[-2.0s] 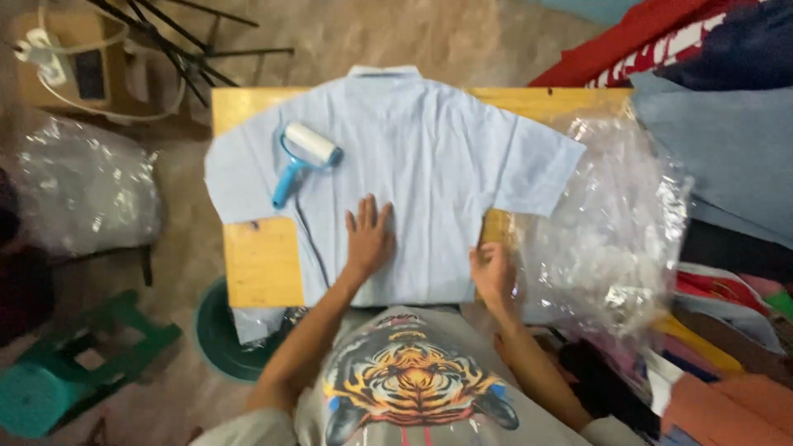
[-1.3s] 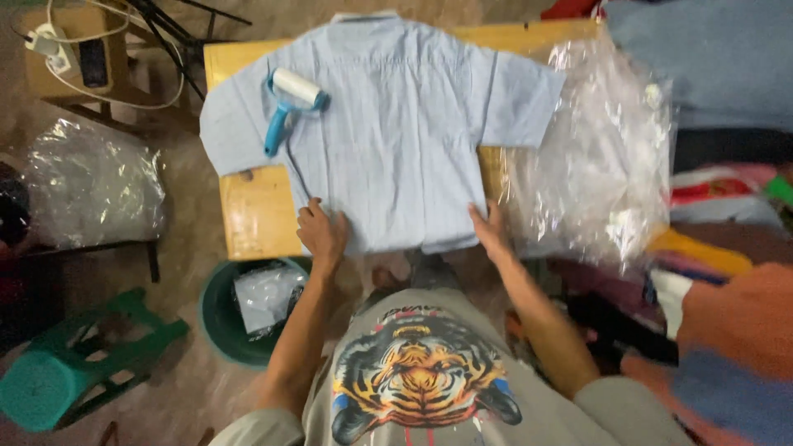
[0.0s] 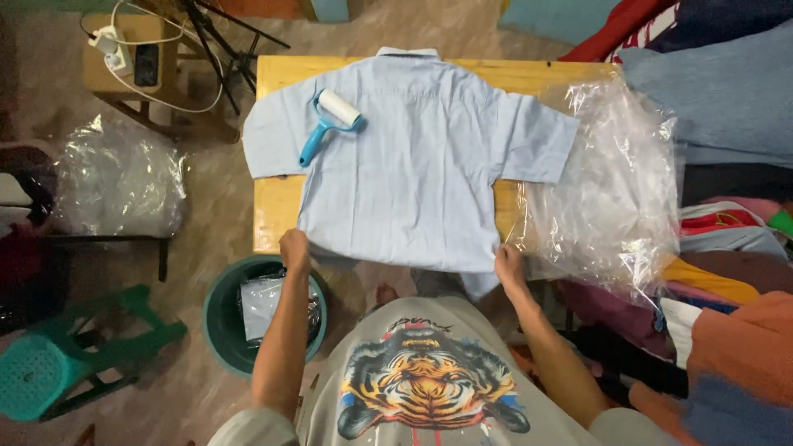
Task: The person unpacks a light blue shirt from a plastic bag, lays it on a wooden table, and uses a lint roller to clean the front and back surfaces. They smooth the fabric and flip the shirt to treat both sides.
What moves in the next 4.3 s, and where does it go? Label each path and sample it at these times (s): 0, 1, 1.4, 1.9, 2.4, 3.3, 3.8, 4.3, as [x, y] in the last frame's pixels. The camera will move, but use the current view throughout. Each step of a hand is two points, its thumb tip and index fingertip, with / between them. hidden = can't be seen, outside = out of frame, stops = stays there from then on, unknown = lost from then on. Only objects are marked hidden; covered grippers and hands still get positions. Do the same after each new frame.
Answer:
blue-handled lint roller: [331, 120] [331, 120] [334, 121] [278, 95] [256, 86] [385, 107] [331, 106] [419, 71]
left hand: [294, 234]/[301, 230] [363, 193]/[332, 170] [333, 147]/[313, 132] [285, 115]/[281, 124] [263, 105]/[250, 103] [374, 121]/[366, 108] [316, 113]/[315, 102] [402, 70]/[408, 58]
right hand: [501, 249]/[497, 251] [462, 139]/[478, 116] [434, 121]/[448, 90] [429, 105]/[456, 77] [422, 94]/[445, 61] [429, 121]/[457, 84] stops

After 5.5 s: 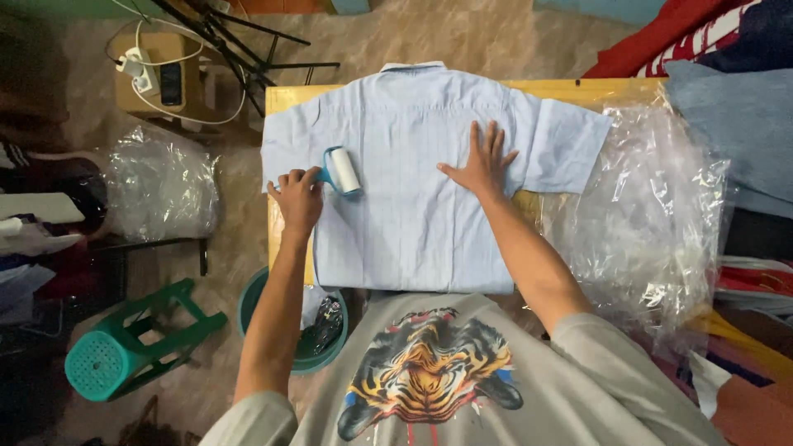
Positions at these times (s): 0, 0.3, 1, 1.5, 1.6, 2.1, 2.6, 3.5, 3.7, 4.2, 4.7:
light blue short-sleeved shirt: [413, 177] [413, 177] [413, 177] [413, 177] [413, 177] [424, 182] [432, 182] stops
blue-handled lint roller: [336, 172] [421, 195] [342, 173] [314, 185] [305, 173] [307, 163] [332, 151] [275, 194] [293, 172] [257, 179] [335, 131]
left hand: [320, 185]/[319, 171] [399, 204]/[404, 189] [330, 193]/[320, 176] [314, 207]/[302, 190] [301, 198]/[291, 180] [291, 189]/[290, 167] [307, 167]/[320, 149] [252, 209]/[259, 189] [280, 205]/[279, 166] [229, 198]/[241, 175] [304, 151]/[320, 127]
right hand: [439, 168]/[475, 122] [433, 234]/[459, 182] [443, 242]/[466, 196] [449, 226]/[462, 195] [444, 214]/[458, 191] [439, 190]/[448, 164] [378, 195]/[407, 143] [387, 206]/[414, 144] stops

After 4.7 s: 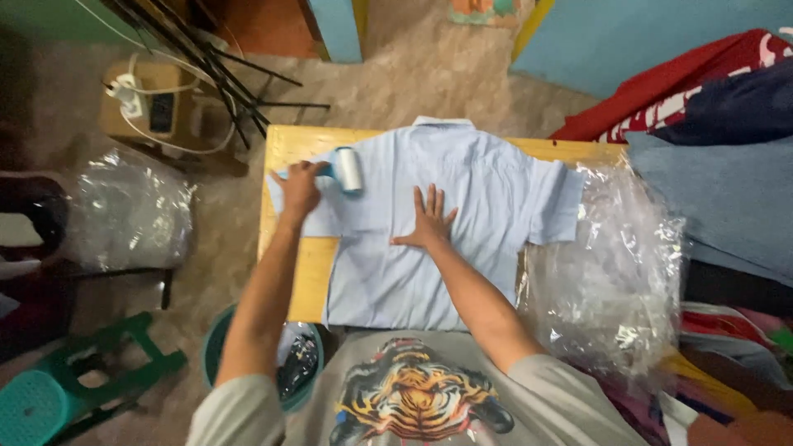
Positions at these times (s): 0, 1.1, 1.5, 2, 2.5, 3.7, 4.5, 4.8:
light blue short-sleeved shirt: [430, 223] [430, 223] [430, 223] [430, 223] [430, 223] [376, 218] [383, 223] [356, 215]
blue-handled lint roller: [341, 170] [250, 178] [328, 192] [287, 216] [248, 225] [314, 198] [376, 190] [394, 177]
left hand: [309, 187]/[327, 165] [231, 204]/[235, 174] [296, 202]/[315, 188] [258, 233]/[275, 211] [222, 255]/[225, 230] [286, 226]/[295, 201] [350, 216]/[352, 197] [375, 205]/[372, 186]
right hand: [391, 243]/[418, 188] [387, 243]/[416, 186] [387, 243]/[416, 186] [386, 244]/[415, 188] [377, 233]/[407, 184] [375, 207]/[394, 177] [419, 215]/[435, 188] [440, 192]/[439, 189]

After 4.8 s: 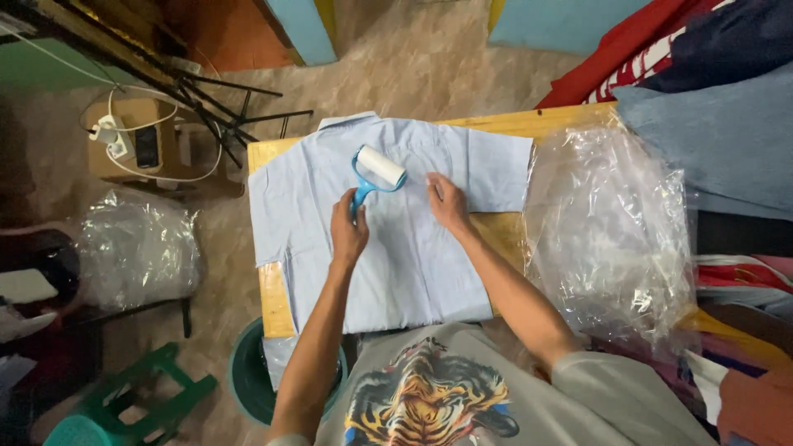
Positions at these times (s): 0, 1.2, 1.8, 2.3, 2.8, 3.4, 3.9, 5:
blue-handled lint roller: [375, 175] [461, 186] [463, 184] [459, 151] [453, 175] [455, 185] [452, 137] [475, 170]
left hand: [361, 206]/[355, 188] [332, 215]/[310, 199] [345, 215]/[324, 199] stops
right hand: [427, 182]/[426, 179] [475, 196]/[491, 204] [476, 193]/[491, 200] [465, 167]/[474, 151] [452, 191]/[459, 183] [458, 203]/[462, 194] [451, 149]/[459, 147] [492, 174]/[497, 167]

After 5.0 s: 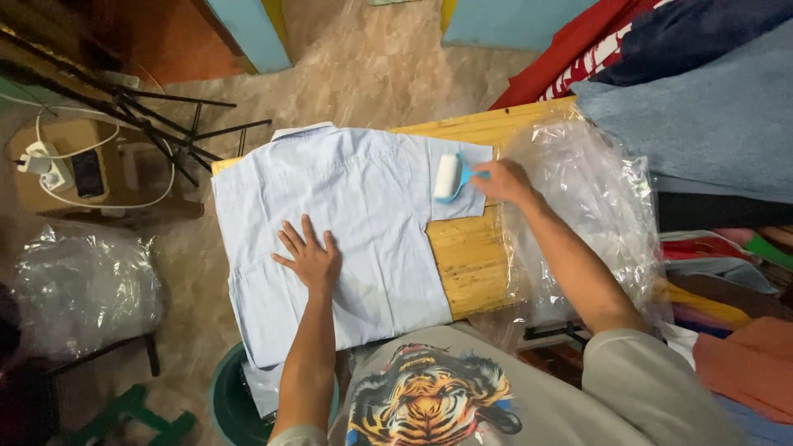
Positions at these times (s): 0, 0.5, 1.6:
blue-handled lint roller: [455, 176] [497, 193] [477, 167]
right hand: [473, 179]/[475, 171] [508, 200]/[510, 195] [490, 170]/[493, 163]

